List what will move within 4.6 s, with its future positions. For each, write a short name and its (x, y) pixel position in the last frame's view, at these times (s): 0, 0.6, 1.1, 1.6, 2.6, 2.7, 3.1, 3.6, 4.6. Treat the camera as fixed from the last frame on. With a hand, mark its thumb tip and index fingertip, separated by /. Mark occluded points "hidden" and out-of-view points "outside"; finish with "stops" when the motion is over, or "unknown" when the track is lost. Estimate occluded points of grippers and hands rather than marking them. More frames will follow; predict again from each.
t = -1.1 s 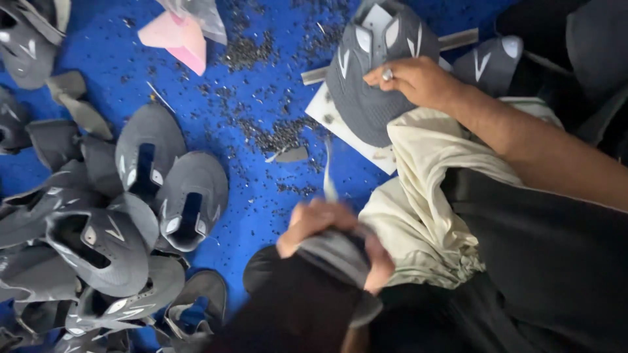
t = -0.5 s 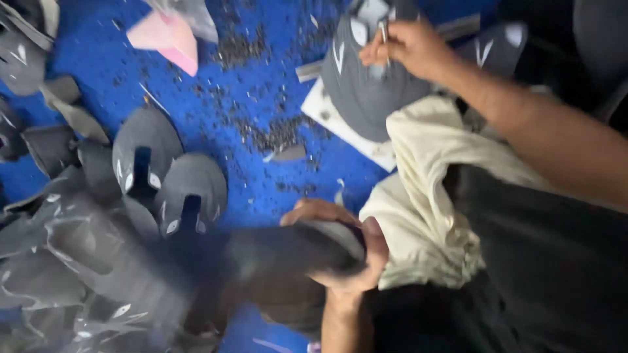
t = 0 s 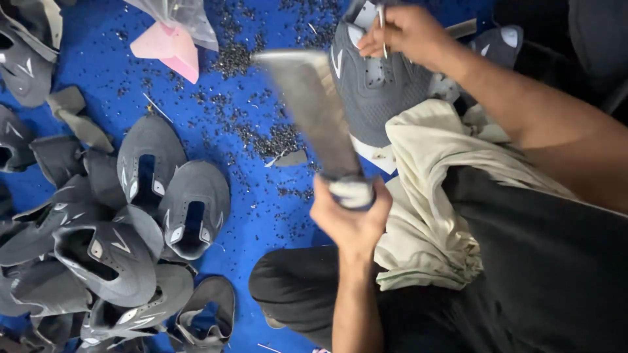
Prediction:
flat metal bar with cloth-wrapped handle: (326, 137) (270, 195) (260, 174) (333, 154) (354, 129) (329, 133) (340, 134) (346, 130) (357, 221)
thin metal hole punch: (382, 29) (383, 16) (388, 10) (386, 22) (371, 61) (368, 33) (365, 39) (369, 23) outside
left hand: (379, 178)/(352, 176) (377, 170)/(337, 163) (380, 174)/(338, 166) (371, 183)/(349, 177) (376, 168)/(352, 166) (371, 166)/(347, 164) (373, 167)/(351, 163) (377, 161)/(354, 157) (348, 72)/(321, 69)
right hand: (380, 22)/(374, 29) (375, 18)/(371, 25) (381, 6)/(377, 10) (380, 17)/(373, 23) (372, 66)/(367, 66) (360, 35)/(356, 44) (364, 50)/(358, 51) (359, 28)/(356, 31) (562, 15)/outside

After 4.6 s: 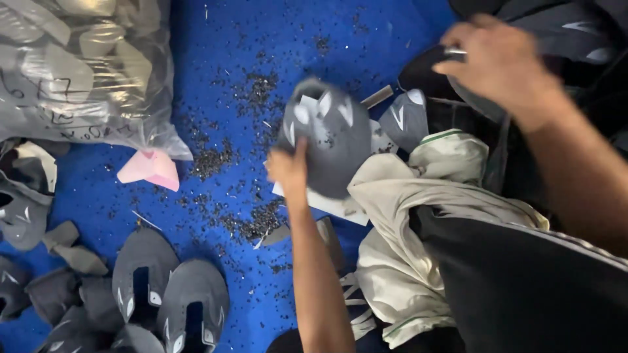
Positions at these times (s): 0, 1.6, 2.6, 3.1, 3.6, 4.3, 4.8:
flat metal bar with cloth-wrapped handle: (341, 270) (341, 270) (341, 270) (341, 270) (341, 270) (341, 270) (333, 255)
thin metal hole punch: (454, 52) hidden hidden hidden hidden hidden (334, 92)
gray shoe upper with white markings: (329, 147) (66, 313) stops
gray shoe upper with white markings: (404, 120) (290, 68) (321, 135) stops
left hand: (301, 143)/(280, 145) (272, 91)/(271, 72) (343, 177)/(338, 154) (410, 235)/(404, 229) (454, 260)/(458, 254) (455, 282)/(453, 262) (362, 271)/(324, 257)
right hand: (435, 73)/(448, 47) (338, 88)/(312, 70) (459, 165)/(455, 162) (552, 181)/(541, 173) unknown

